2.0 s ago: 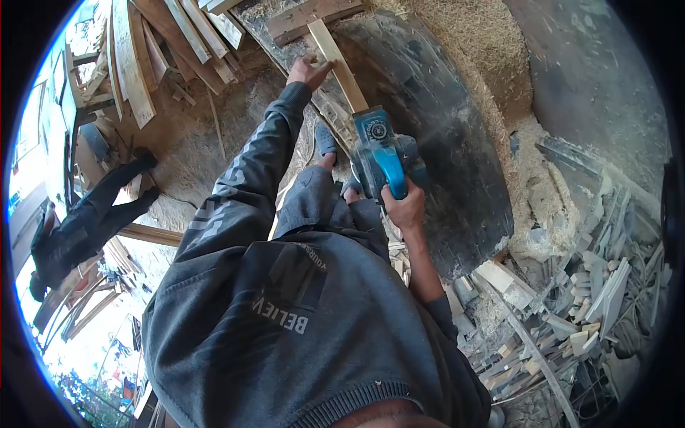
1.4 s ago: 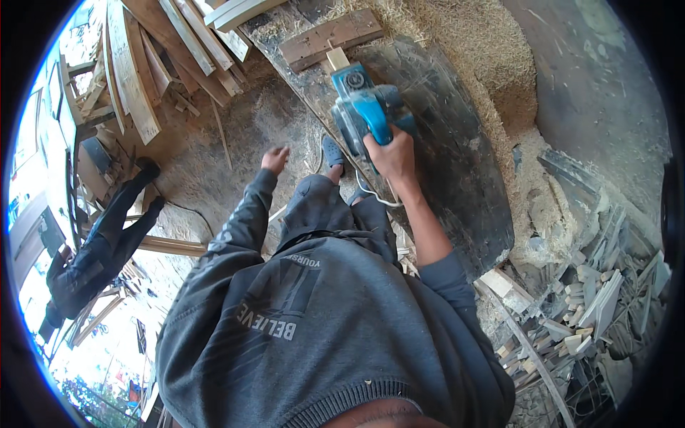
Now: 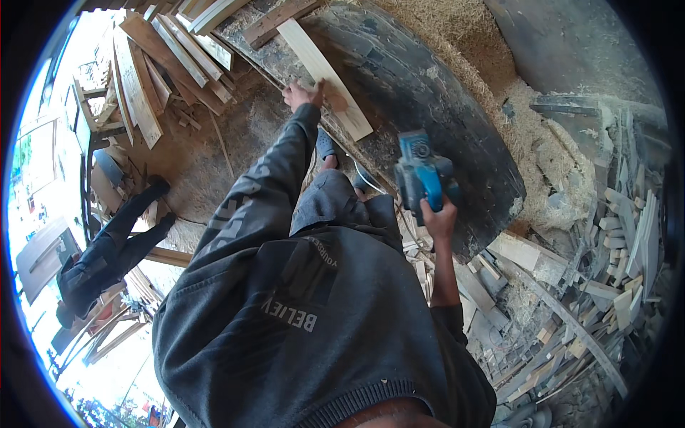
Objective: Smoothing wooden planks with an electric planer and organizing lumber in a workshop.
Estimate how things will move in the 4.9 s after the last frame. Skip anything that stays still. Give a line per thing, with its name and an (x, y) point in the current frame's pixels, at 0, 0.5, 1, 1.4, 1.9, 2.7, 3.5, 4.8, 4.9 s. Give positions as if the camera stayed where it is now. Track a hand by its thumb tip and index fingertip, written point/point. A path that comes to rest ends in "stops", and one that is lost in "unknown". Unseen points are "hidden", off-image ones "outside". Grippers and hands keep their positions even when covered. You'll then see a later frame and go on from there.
blue electric planer: (423, 175) (376, 152) (357, 120) (336, 92) (308, 52) (310, 39) (422, 175) (311, 65) (302, 51)
short pale wooden plank: (326, 77) (324, 71) (314, 60) (303, 51) (303, 51) (303, 51) (328, 80) (274, 15) (274, 15)
left hand: (324, 82)/(294, 80) (325, 77)/(288, 70) (321, 78)/(288, 70) (267, 100)/(263, 102) (272, 132)/(273, 137) (268, 97)/(272, 99) (329, 80)/(317, 80) (268, 59)/(269, 64) (266, 93)/(267, 98)
right hand: (424, 199)/(429, 195) (378, 177)/(387, 177) (358, 143)/(367, 146) (339, 112)/(348, 115) (310, 66)/(319, 70) (317, 50)/(326, 51) (423, 201)/(428, 199) (314, 83)/(325, 87) (304, 67)/(315, 71)

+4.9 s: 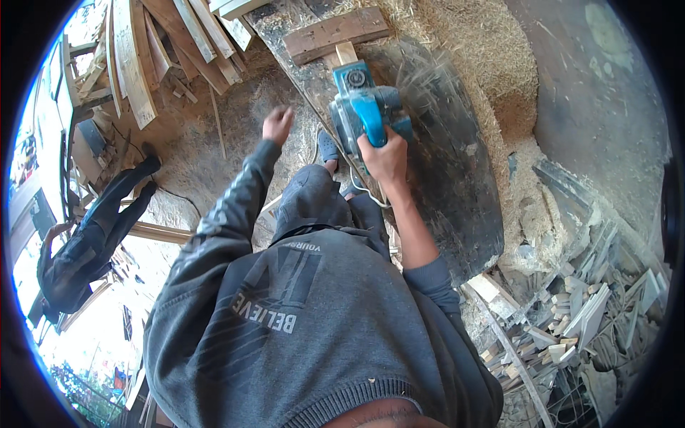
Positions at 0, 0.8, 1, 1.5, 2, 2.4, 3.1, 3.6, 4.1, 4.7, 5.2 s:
blue electric planer: (363, 107) (396, 109) (435, 177) (454, 241) (451, 218) (454, 213) (456, 204) (462, 205) (422, 226) (391, 213) (380, 171)
short pale wooden plank: (348, 56) (348, 56) (368, 137) (376, 50) outside (246, 7) stops
pale wooden plank with dark knots: hidden hidden hidden outside outside outside (324, 43) (366, 120) (364, 119) (362, 113) (356, 102)
left hand: (291, 109)/(289, 111) (324, 112)/(326, 112) (375, 119)/(347, 98) (356, 71)/(357, 43) outside outside (344, 106)/(316, 76) (395, 172)/(358, 153) (371, 121)/(362, 91) (360, 85)/(350, 56) (329, 51)/(324, 30)
right hand: (363, 134)/(371, 136) (405, 127)/(407, 133) (443, 194)/(444, 189) (460, 248)/(457, 250) (457, 230)/(458, 230) (459, 226)/(461, 226) (461, 219)/(459, 222) (464, 217)/(464, 214) (418, 245)/(423, 241) (390, 237)/(396, 234) (378, 202)/(384, 203)

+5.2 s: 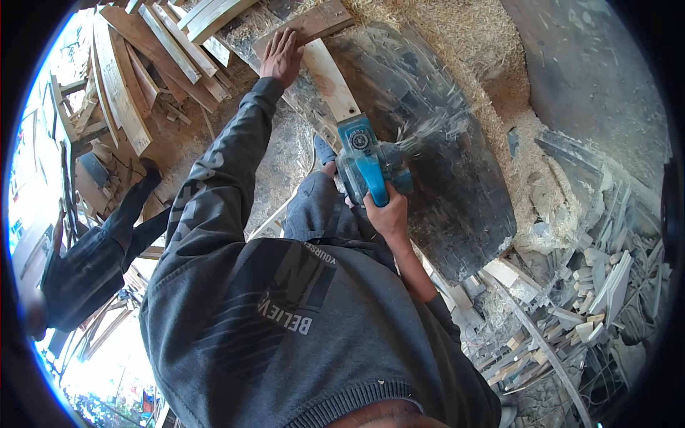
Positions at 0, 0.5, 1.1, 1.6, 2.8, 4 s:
blue electric planer: (368, 162) (329, 80) (322, 62) (413, 218) (377, 152) (396, 125)
pale wooden plank with dark knots: (338, 96) (338, 96) (338, 96) (359, 114) (346, 96) (353, 118)
left hand: (302, 51)/(295, 31) (262, 146)/(262, 139) (255, 126)/(256, 119) (352, 111)/(343, 84) (319, 69)/(314, 48) (299, 98)/(298, 96)
right hand: (369, 193)/(377, 194) (330, 103)/(339, 107) (327, 71)/(337, 70) (415, 240)/(420, 236) (380, 180)/(386, 180) (408, 138)/(409, 132)

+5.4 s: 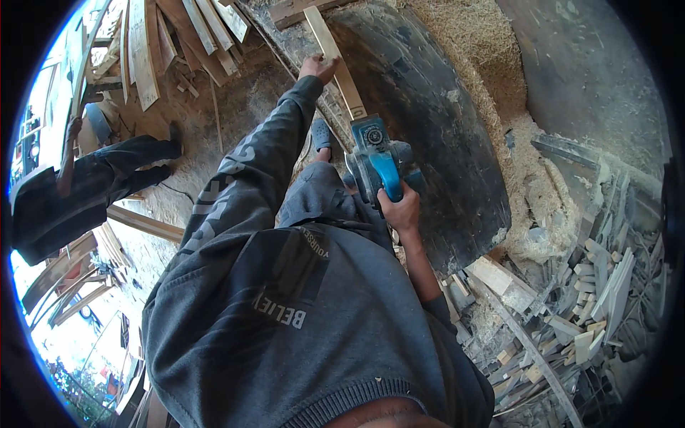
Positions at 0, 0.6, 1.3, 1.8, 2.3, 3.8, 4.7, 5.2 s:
blue electric planer: (381, 163) (355, 91) outside (428, 164) (412, 183) (332, 42) (411, 135) (429, 198)
pale wooden plank with dark knots: (339, 68) (339, 57) (339, 57) (354, 79) (338, 78) (317, 10) (340, 74) (350, 86)
left hand: (338, 58)/(325, 58) (296, 78)/(299, 80) (255, 116)/(258, 121) (370, 77)/(331, 58) (341, 77)/(319, 70) (271, 108)/(271, 114) (346, 67)/(319, 56) (349, 89)/(339, 85)
right hand: (382, 188)/(389, 188) (356, 114)/(364, 117) (306, 1)/(314, 9) (430, 180)/(432, 179) (408, 209)/(413, 208) (332, 58)/(339, 65) (414, 153)/(417, 153) (424, 220)/(428, 220)

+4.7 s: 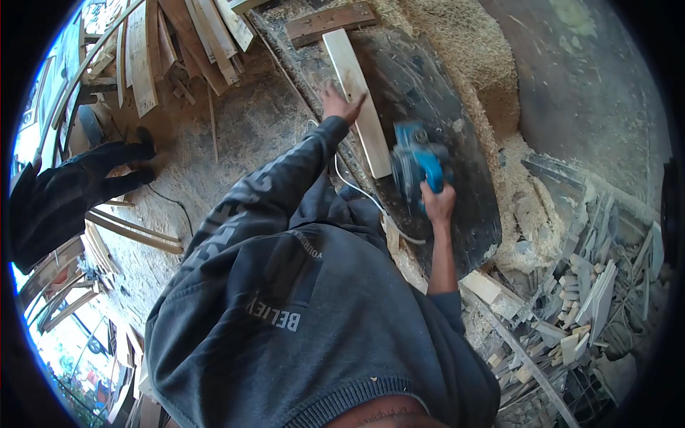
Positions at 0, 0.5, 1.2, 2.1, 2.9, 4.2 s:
blue electric planer: (421, 165) (432, 221) (395, 188) (350, 65) (381, 77) (435, 165)
pale wooden plank with dark knots: (360, 103) (367, 115) (360, 96) (332, 24) (332, 24) outside
left hand: (360, 91)/(333, 78) (360, 113)/(349, 107) (342, 58)/(322, 55) (258, 152)/(259, 159) (295, 104)/(298, 105) (302, 2)/outside
right hand: (423, 182)/(425, 181) (427, 241)/(431, 241) (394, 214)/(399, 213) (349, 83)/(353, 90) (388, 91)/(390, 90) (449, 169)/(444, 175)

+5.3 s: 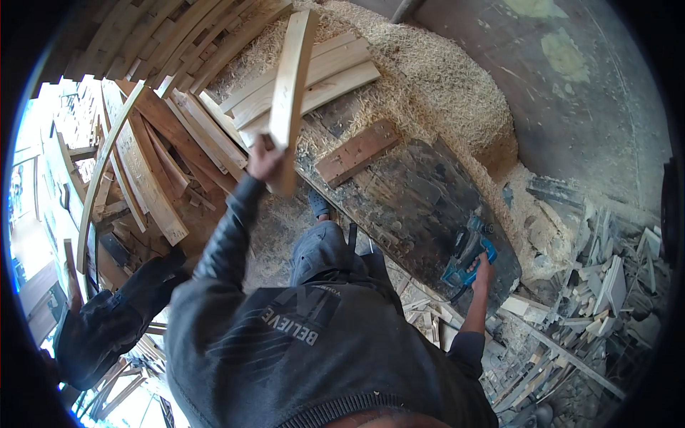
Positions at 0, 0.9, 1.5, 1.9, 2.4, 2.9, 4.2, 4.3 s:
blue electric planer: (469, 255) (467, 266) (436, 288) (436, 279) (427, 258) (406, 216) (478, 292) (476, 295)
short pale wooden plank: (289, 98) (410, 232) (403, 221) (403, 218) (404, 214) (390, 179) (416, 228) (408, 230)
left hand: (288, 149)/(272, 136) (416, 222)/(394, 204) (402, 195)/(387, 173) unknown
right hand: (480, 254)/(478, 259) (468, 274)/(468, 274) (438, 305)/(439, 300) (436, 297)/(438, 293) (428, 277)/(429, 273) (407, 231)/(409, 229) (477, 304)/(478, 300) (475, 307)/(476, 304)

